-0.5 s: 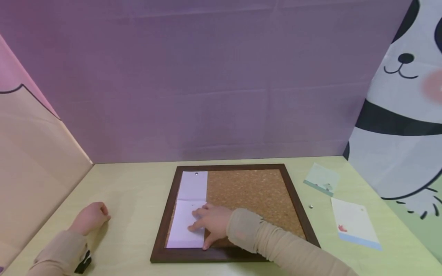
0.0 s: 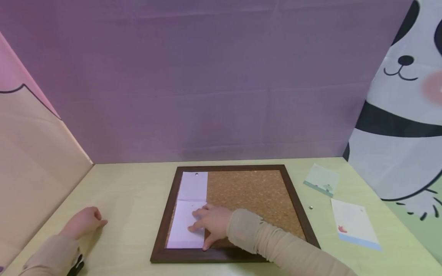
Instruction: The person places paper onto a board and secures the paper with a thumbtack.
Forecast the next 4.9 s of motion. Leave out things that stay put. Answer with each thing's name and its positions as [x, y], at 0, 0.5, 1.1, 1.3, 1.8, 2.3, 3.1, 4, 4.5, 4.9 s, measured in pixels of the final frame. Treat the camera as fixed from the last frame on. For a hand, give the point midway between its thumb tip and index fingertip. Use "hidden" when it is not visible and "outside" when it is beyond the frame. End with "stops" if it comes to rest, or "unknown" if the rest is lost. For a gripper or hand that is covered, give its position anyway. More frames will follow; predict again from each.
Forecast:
silver thumbtack: hidden hidden hidden hidden hidden hidden [110, 216] [129, 210] [139, 207] [146, 204]
left hand: [105, 221] [105, 221] [107, 220] [108, 220] [109, 219] [107, 220] [111, 215] [131, 209] [142, 206] [149, 204]

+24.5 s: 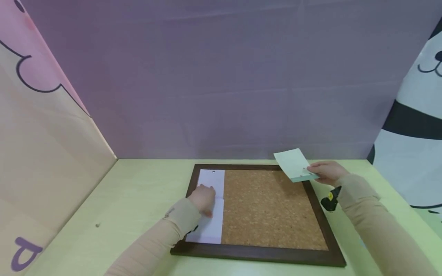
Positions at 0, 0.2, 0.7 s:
pale green note paper: [295, 166] [285, 167] [261, 171]
right hand: [307, 169] [296, 169] [271, 173]

